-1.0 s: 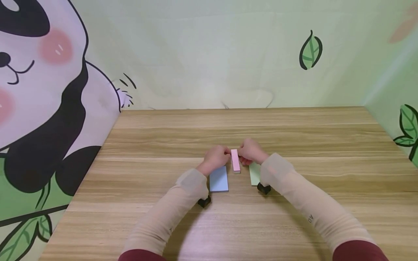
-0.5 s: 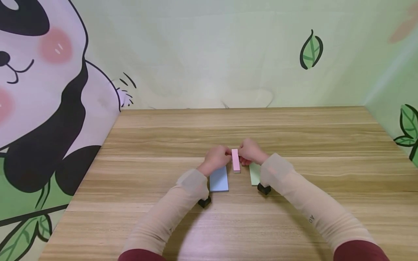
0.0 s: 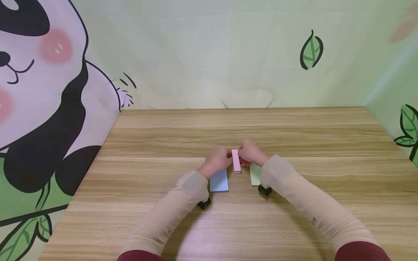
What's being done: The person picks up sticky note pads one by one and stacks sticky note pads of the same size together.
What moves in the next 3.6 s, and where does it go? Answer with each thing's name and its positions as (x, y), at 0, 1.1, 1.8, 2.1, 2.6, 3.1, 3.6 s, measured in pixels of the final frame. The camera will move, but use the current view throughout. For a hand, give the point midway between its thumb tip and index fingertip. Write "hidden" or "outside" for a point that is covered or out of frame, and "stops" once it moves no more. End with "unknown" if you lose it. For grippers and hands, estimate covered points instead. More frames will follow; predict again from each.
left hand: (226, 157) (227, 164) (228, 166) (228, 167) (225, 165) (228, 171) (229, 171)
right hand: (236, 154) (236, 162) (236, 164) (237, 165) (237, 155) (231, 147) (229, 148)

